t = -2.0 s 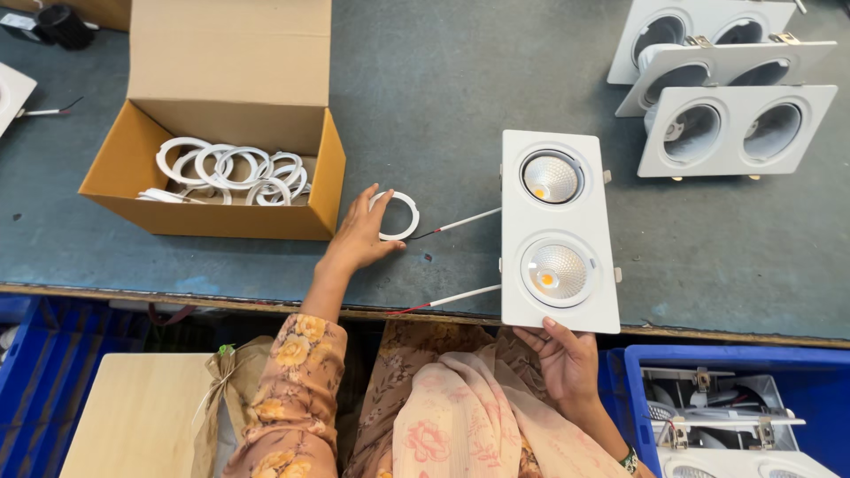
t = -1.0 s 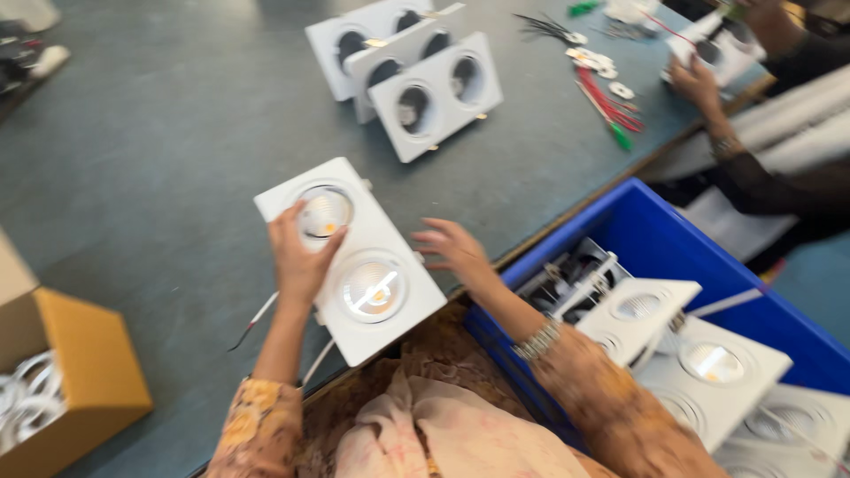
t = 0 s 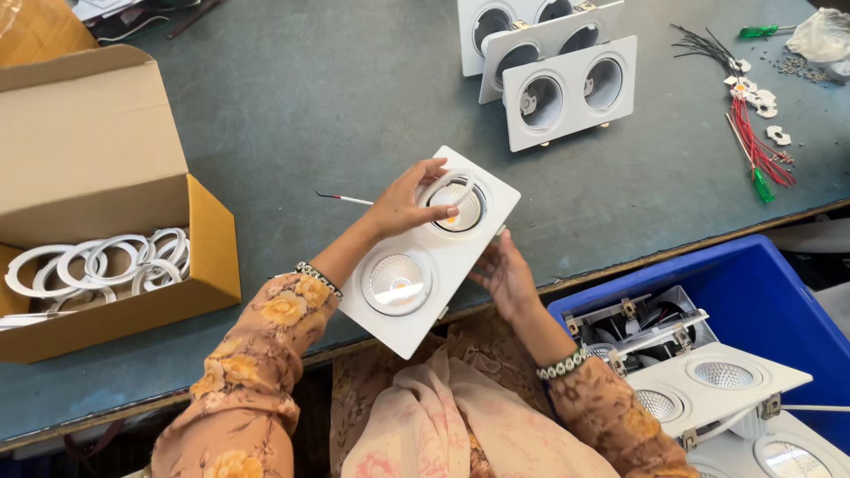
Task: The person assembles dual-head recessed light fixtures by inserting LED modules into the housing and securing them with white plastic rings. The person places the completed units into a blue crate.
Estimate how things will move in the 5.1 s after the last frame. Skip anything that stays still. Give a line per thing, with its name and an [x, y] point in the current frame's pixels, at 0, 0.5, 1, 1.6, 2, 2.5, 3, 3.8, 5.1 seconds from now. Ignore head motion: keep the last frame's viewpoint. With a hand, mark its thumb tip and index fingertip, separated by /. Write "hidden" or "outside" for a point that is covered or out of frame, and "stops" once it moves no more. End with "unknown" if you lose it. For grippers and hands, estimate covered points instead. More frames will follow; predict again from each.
white dual-head light fixture: [426, 248] [426, 245] [426, 250] [424, 246] [426, 249] [426, 248] [429, 247] [429, 249] [428, 230]
white plastic ring: [446, 197] [448, 193] [453, 201] [459, 201] [460, 204] [460, 203] [462, 203] hidden hidden
left hand: [454, 213]/[442, 161] [459, 217]/[445, 159] [461, 225]/[449, 163] [458, 235]/[463, 173] [451, 237]/[473, 176] [452, 239]/[471, 177] [461, 239]/[474, 180] [513, 179]/[486, 130] [499, 208]/[494, 145]
right hand: [507, 233]/[476, 238] [510, 183]/[521, 167] [515, 211]/[490, 204] [489, 224]/[476, 219] [488, 224]/[476, 217] [489, 224]/[477, 216] [469, 240]/[479, 215] [460, 266]/[480, 213] [451, 267]/[472, 218]

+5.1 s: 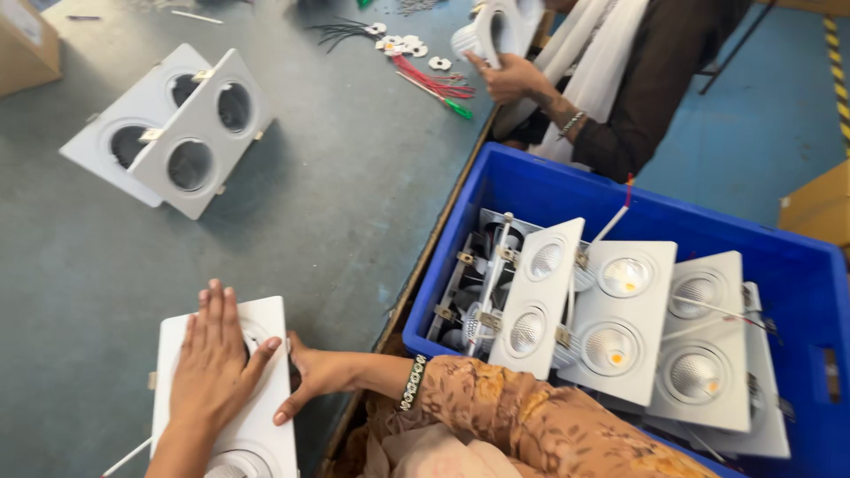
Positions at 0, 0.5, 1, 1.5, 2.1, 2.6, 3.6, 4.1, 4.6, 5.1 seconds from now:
white dual-head light fixture: [228, 418] [225, 420] [214, 431] [247, 426] [237, 427] [243, 424] [223, 413] [216, 414] [225, 397] [232, 402]
white plastic ring: hidden [223, 363] [215, 370] [245, 357] hidden hidden [219, 361] [212, 357] [218, 340] [227, 346]
left hand: [278, 340]/[225, 288] [194, 356]/[131, 319] [182, 392]/[180, 400] [195, 389]/[187, 398] [187, 390]/[197, 378] [186, 406]/[192, 384] [172, 393]/[167, 399] [159, 399]/[157, 410] [168, 380]/[165, 387] [173, 384]/[168, 396]
right hand: [283, 426]/[278, 346] [270, 415]/[281, 340] [270, 312]/[277, 312] [294, 300]/[283, 311] [133, 423]/[135, 328] [133, 453]/[129, 342] [503, 205]/[460, 160] [730, 222]/[753, 162] [286, 424]/[298, 373] [703, 348]/[738, 241]

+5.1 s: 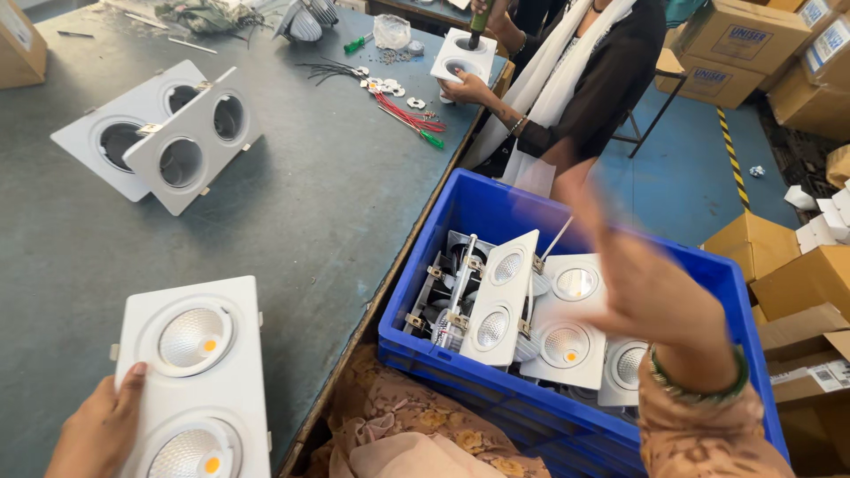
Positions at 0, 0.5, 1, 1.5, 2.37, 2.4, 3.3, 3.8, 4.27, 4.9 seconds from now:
white dual-head light fixture: [194, 396] [176, 406] [158, 418] [162, 407] [220, 408] stops
white plastic ring: [193, 339] [178, 351] [158, 376] [152, 355] [157, 435] [162, 430] [146, 425] stops
left hand: [135, 371]/[124, 390] [126, 373]/[114, 388] [130, 371]/[112, 385] [127, 392]/[110, 403] outside outside [192, 397]/[98, 419] [187, 397]/[100, 415] [182, 395]/[106, 420] [190, 399]/[100, 423]
right hand: [592, 248]/[610, 179] [415, 334]/[400, 329] outside/[274, 468] [224, 426]/[225, 416] [254, 373]/[252, 365] [257, 368]/[251, 362] [194, 389]/[183, 363] [192, 385]/[185, 359] [187, 389]/[178, 364] [163, 383]/[178, 356]

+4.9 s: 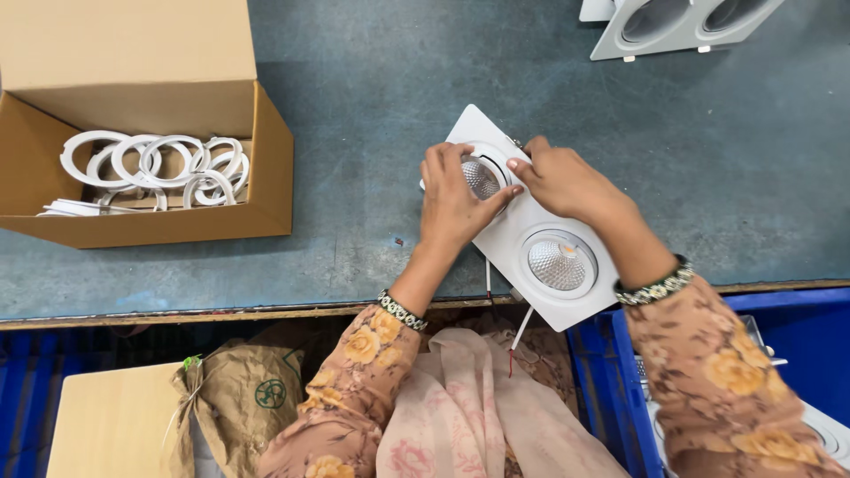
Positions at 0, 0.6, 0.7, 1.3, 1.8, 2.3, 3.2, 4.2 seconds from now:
white plastic ring: [478, 179] [485, 185] [486, 186] [483, 188] [483, 187] [481, 186] [429, 237] [402, 211]
left hand: [514, 194]/[466, 149] [487, 210]/[507, 169] [488, 195]/[509, 165] [496, 189]/[512, 159] [501, 176]/[513, 161] [494, 182]/[509, 161] [449, 213]/[449, 210] [381, 258]/[357, 235]
right hand: [514, 165]/[531, 155] [518, 152]/[531, 159] [519, 152]/[531, 158] [529, 157]/[533, 155] [528, 155]/[532, 156] [526, 154]/[530, 156] [522, 151]/[533, 154] [550, 207]/[563, 196]

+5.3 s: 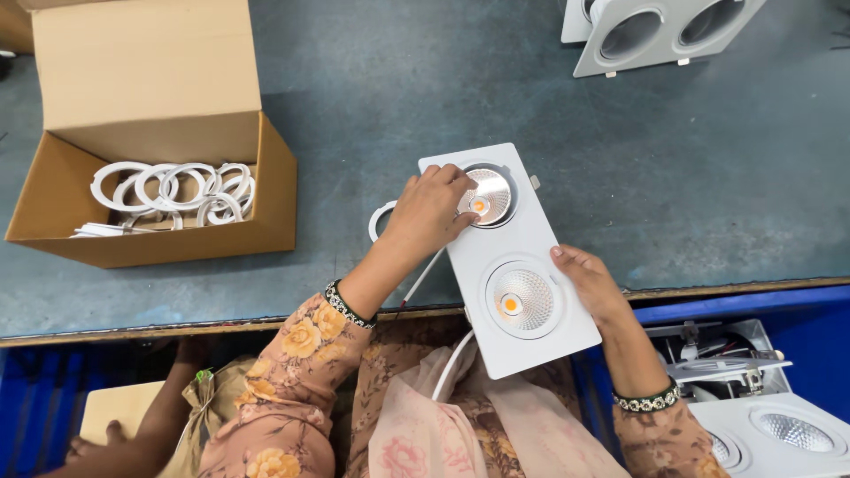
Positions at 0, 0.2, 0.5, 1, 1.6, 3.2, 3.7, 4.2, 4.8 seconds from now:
white dual-head light fixture: [505, 258] [505, 259] [502, 260] [503, 261] [501, 261] hidden [496, 232] [493, 238] [481, 241]
white plastic ring: [394, 224] [394, 224] [394, 224] [394, 224] [394, 224] [387, 255] [377, 239] [384, 241] [400, 198]
left hand: [472, 218]/[473, 183] [472, 221]/[477, 187] [474, 224]/[485, 191] [487, 230]/[491, 193] [477, 222]/[476, 188] [401, 278]/[420, 245] [394, 263]/[348, 219] [403, 266]/[373, 215] [423, 239]/[391, 161]

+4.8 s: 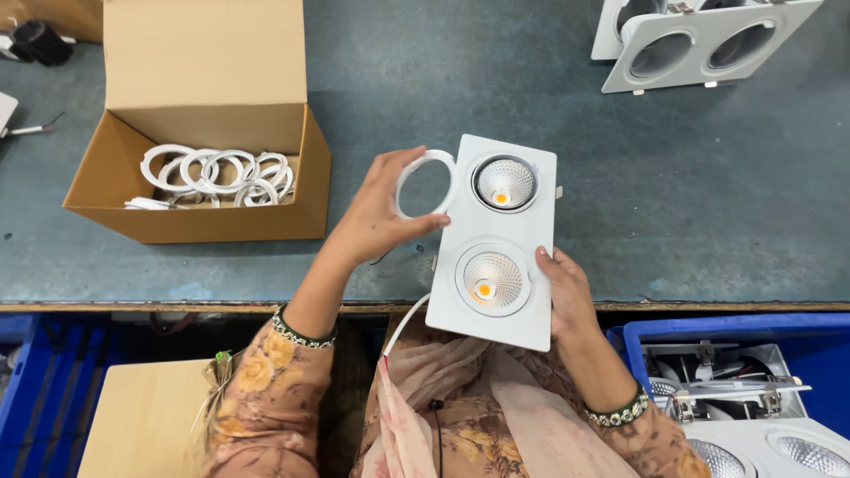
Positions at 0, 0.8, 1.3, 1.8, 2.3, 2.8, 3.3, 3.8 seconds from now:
white dual-head light fixture: [495, 239] [498, 230] [485, 232] stops
white plastic ring: [425, 186] [480, 249] [516, 182] stops
left hand: [444, 224]/[419, 151] [485, 295]/[483, 207] [515, 217]/[513, 146] [515, 219]/[516, 149] [511, 221]/[519, 150] [511, 222]/[527, 152] [509, 218]/[520, 152] [506, 224]/[530, 156]
right hand: [538, 251]/[524, 248] [527, 249]/[512, 243] [510, 257]/[501, 247] [509, 257]/[499, 248] stops

